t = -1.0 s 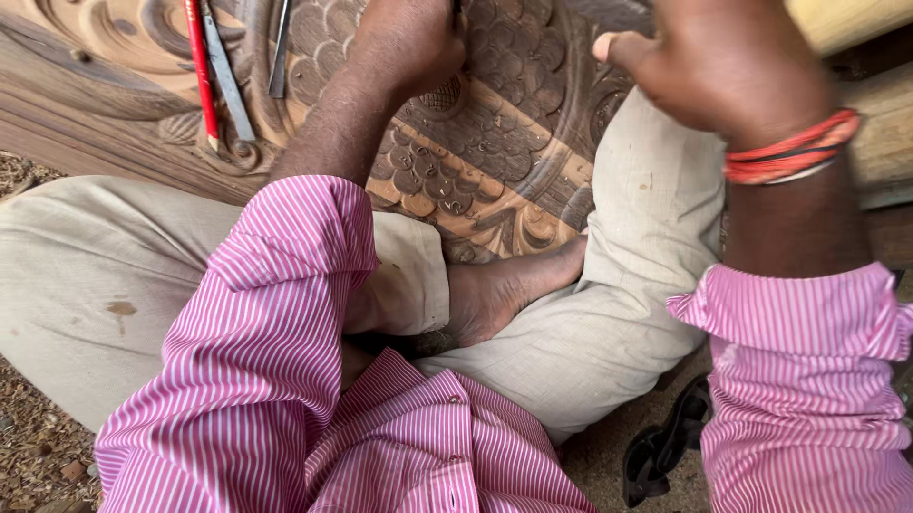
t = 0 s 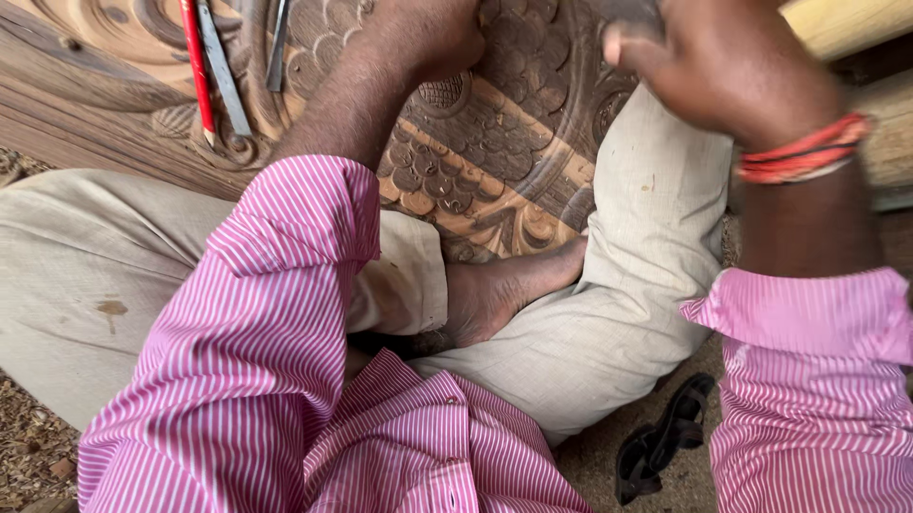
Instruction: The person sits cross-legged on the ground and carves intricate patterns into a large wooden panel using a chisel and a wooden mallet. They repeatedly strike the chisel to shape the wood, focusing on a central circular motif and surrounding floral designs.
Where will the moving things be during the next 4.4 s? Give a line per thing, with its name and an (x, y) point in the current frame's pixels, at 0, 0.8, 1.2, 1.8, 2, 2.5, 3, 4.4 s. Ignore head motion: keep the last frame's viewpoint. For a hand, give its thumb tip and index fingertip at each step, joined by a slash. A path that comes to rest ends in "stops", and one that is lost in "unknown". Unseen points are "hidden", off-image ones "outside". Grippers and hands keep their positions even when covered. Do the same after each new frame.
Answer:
dark wooden mallet stick: (631, 14) (673, 13) (683, 22) (641, 30) (694, 28) (648, 34) (698, 43) (658, 70)
left hand: (455, 30)/(460, 21) (460, 27)/(472, 16) (468, 34)/(474, 22) (469, 31)/(471, 28) (476, 33)/(472, 29) (476, 31)/(470, 28) (481, 34)/(478, 27) (487, 57)/(509, 14)
right hand: (619, 30)/(655, 4) (644, 43)/(675, 13) (641, 49)/outside (647, 42)/(667, 10) (638, 50)/(659, 11) (637, 66)/(660, 9) (633, 63)/outside (619, 126)/(689, 44)

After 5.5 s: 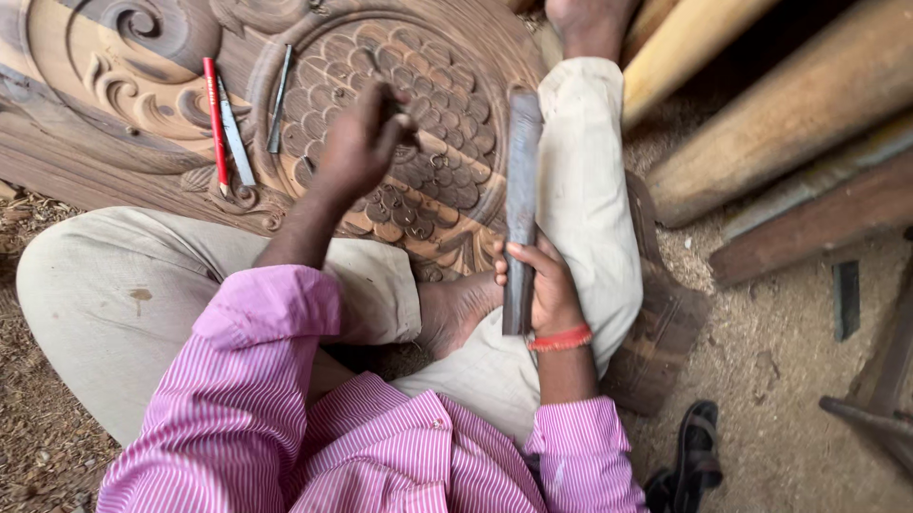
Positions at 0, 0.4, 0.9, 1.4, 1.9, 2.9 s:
dark wooden mallet stick: (521, 211) (503, 227) (481, 225) (477, 213) (473, 214) (485, 217)
thin metal chisel: (388, 97) (284, 140) (282, 136) (286, 133) stops
left hand: (401, 121)/(399, 108) (297, 142)/(289, 125) (295, 139)/(286, 121) (300, 135)/(291, 119) (305, 135)/(297, 122) (307, 136)/(298, 118)
right hand: (514, 248)/(511, 221) (494, 249)/(484, 240) (472, 245)/(465, 240) (446, 246)/(477, 233) (441, 242)/(467, 222) (464, 261)/(468, 243)

